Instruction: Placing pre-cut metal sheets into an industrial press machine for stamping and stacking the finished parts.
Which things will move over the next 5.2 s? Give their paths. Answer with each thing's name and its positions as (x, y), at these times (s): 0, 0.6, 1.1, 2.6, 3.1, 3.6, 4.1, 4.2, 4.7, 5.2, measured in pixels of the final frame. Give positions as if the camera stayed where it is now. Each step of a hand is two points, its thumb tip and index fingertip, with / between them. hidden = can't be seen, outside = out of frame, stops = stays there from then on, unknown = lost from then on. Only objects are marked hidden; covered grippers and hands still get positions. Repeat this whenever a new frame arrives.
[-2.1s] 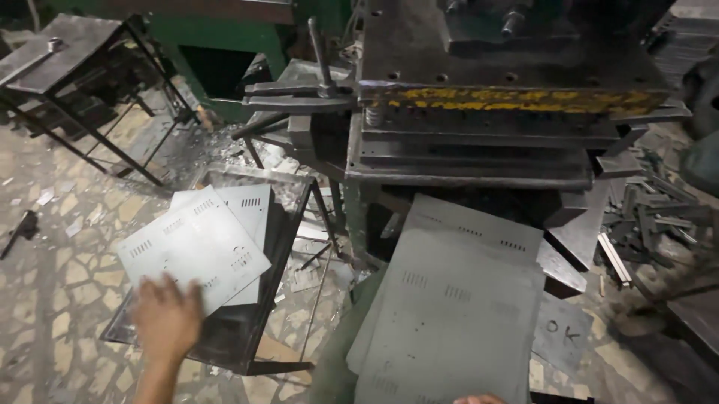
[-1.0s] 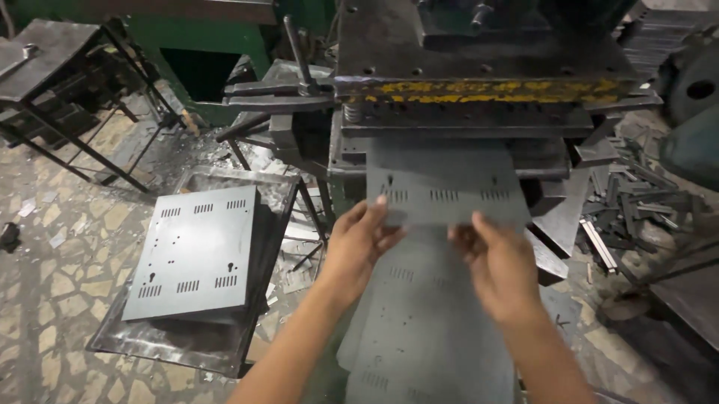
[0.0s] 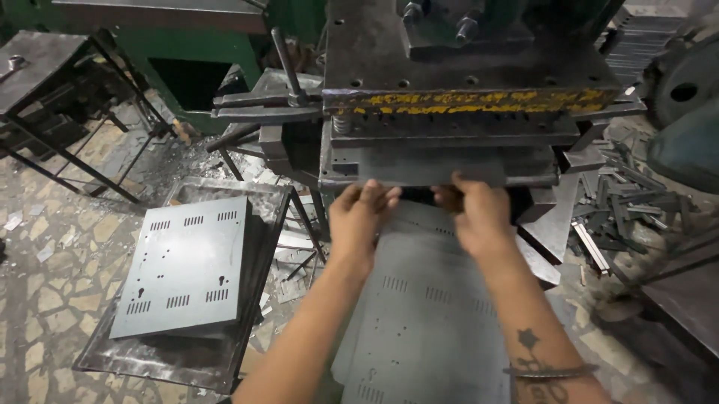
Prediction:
gray slotted metal sheet: (431, 164) (428, 162) (431, 166) (412, 343) stops
gray slotted metal sheet: (183, 265) (183, 265) (183, 265) (204, 256) (184, 273) (199, 248) (316, 213) (320, 212) (419, 237) (449, 164)
left hand: (369, 180)/(377, 186) (364, 179)/(373, 184) (365, 177)/(372, 181) (164, 240)/(146, 248) (150, 318)/(94, 342) (131, 323)/(156, 321) (286, 284)/(297, 279) (304, 285)/(316, 279) (369, 292)/(378, 284) (386, 178)/(390, 184)

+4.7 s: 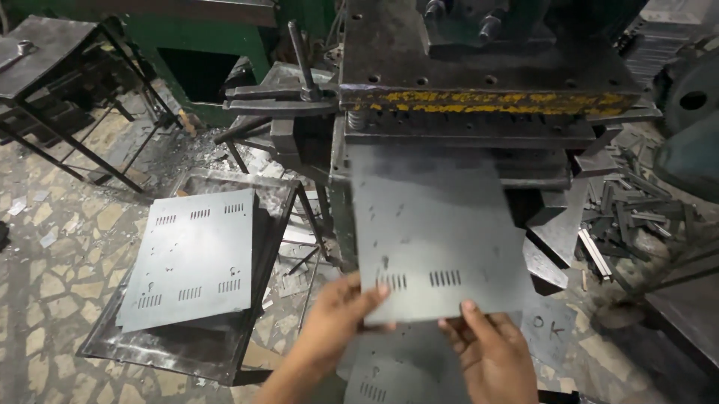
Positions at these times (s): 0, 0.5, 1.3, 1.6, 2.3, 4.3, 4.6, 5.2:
gray slotted metal sheet: (436, 233) (467, 161) (436, 163) (436, 161) (441, 166) (431, 345) stops
gray slotted metal sheet: (191, 257) (191, 257) (191, 257) (191, 257) (191, 257) (182, 282) (198, 239) (393, 224)
left hand: (383, 287)/(391, 280) (403, 173)/(405, 180) (364, 177)/(372, 182) (363, 177)/(372, 180) (371, 171)/(375, 173) (137, 349)/(156, 342) (134, 319)/(151, 305) (322, 277)/(328, 258)
right hand: (474, 311)/(465, 313) (483, 168)/(482, 172) (446, 171)/(448, 177) stops

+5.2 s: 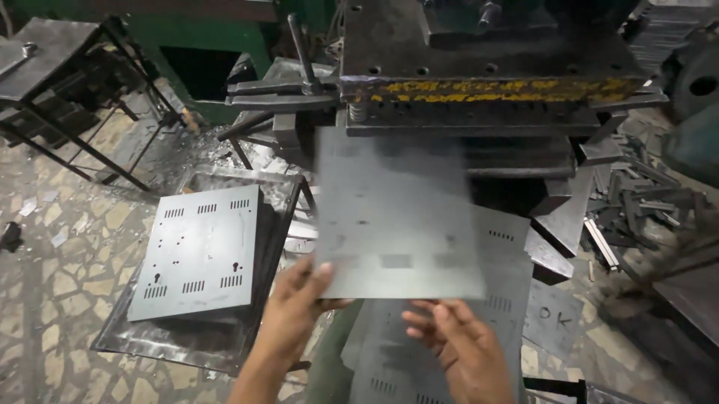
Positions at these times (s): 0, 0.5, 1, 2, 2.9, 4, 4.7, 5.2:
gray slotted metal sheet: (398, 213) (486, 159) (501, 153) (439, 155) (437, 156) (442, 159) (437, 328) (437, 328)
left hand: (328, 267)/(334, 249) (415, 175)/(419, 178) (430, 170)/(444, 176) (371, 173)/(376, 176) (369, 172)/(377, 175) (352, 171)/(361, 179) (124, 235)/(135, 234) (195, 312)/(169, 329)
right hand: (445, 313)/(424, 304) (511, 179)/(508, 181) (532, 167)/(526, 170) (470, 170)/(471, 176) (469, 166)/(474, 177) (464, 154)/(461, 165) (490, 392)/(467, 402) (472, 348)/(451, 353)

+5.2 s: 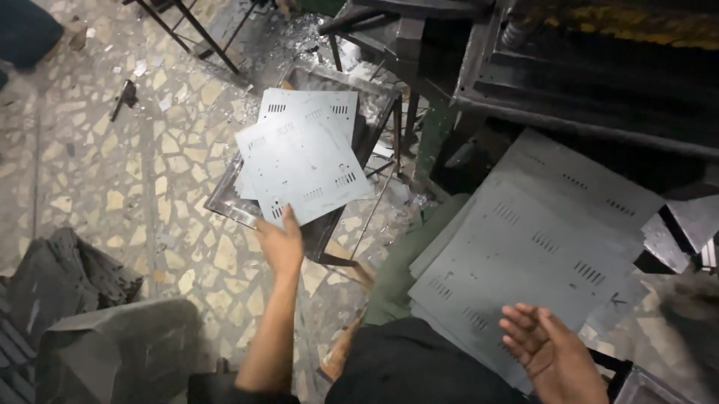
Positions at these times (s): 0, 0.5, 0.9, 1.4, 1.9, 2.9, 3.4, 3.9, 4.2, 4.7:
gray slotted metal sheet: (306, 168) (388, 145) (620, 166) (629, 111) (667, 117) (603, 108) (601, 116) (585, 241) (527, 269) (516, 283)
gray slotted metal sheet: (312, 105) (312, 105) (312, 105) (312, 105) (312, 105) (312, 105) (312, 105) (312, 105) (312, 105) (311, 144)
left hand: (288, 210)/(264, 218) (312, 220)/(319, 209) (516, 180)/(514, 176) (537, 120)/(540, 126) (574, 119)/(581, 126) (513, 110)/(515, 116) (516, 110)/(520, 115) (465, 285)/(471, 280) (400, 212)/(402, 219) (271, 164)/(239, 165)
right hand: (547, 313)/(522, 310) (520, 301)/(495, 292) (611, 220)/(587, 230) (652, 126)/(652, 127) (680, 133)/(671, 138) (617, 124)/(617, 136) (616, 124)/(616, 136) (548, 337)/(534, 328) (550, 362)/(521, 359) (581, 338)/(556, 333)

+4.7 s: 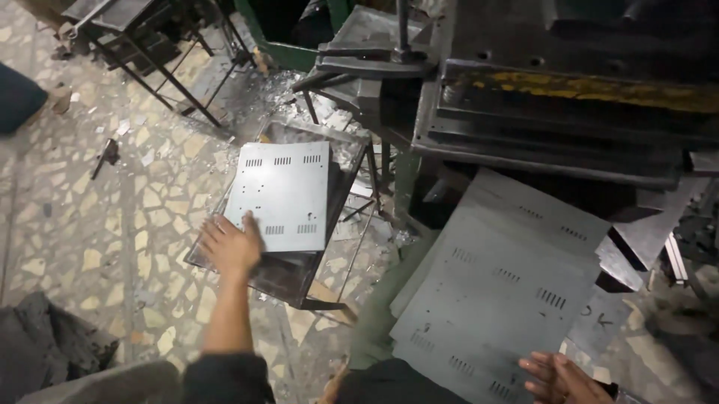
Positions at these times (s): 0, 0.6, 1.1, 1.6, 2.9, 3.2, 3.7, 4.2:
gray slotted metal sheet: (279, 195) (273, 194) (276, 237) (252, 188) (330, 216) (505, 229) (580, 148) (558, 150)
left hand: (246, 214)/(215, 217) (229, 246)/(233, 248) (249, 299)/(263, 297) (217, 272)/(244, 271) (268, 275)/(259, 227) (417, 264)/(412, 228) (501, 156)/(499, 158) (475, 157)/(476, 158)
right hand: (563, 362)/(539, 359) (548, 329)/(524, 326) (559, 327)/(535, 325) (561, 313)/(533, 311) (499, 334)/(480, 330) (500, 337)/(495, 304) (588, 159)/(582, 165) (561, 157)/(559, 166)

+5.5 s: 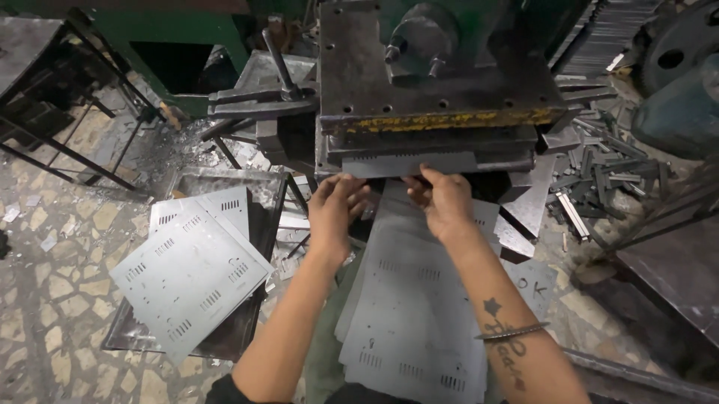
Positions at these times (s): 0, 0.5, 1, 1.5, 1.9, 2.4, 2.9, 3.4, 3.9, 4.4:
gray slotted metal sheet: (409, 164) (395, 158) (413, 174) (419, 324) stops
gray slotted metal sheet: (189, 278) (189, 278) (189, 278) (189, 278) (183, 274) (132, 299) (411, 219) (433, 157) (405, 159) (407, 160)
left hand: (345, 175)/(348, 176) (348, 230)/(351, 222) (304, 235)/(310, 229) (298, 230)/(305, 222) (178, 305)/(147, 306) (70, 385)/(76, 343) (347, 252)/(345, 236) (368, 175)/(377, 176) (331, 178)/(339, 178) (342, 176)/(344, 174)
right hand: (422, 166)/(426, 173) (417, 194)/(415, 198) (430, 195)/(412, 208) (471, 359)/(450, 365) (543, 305)/(518, 308) (480, 318)/(460, 321) (443, 282)/(429, 284) (452, 161)/(453, 166) (424, 164)/(428, 171) (427, 162)/(434, 170)

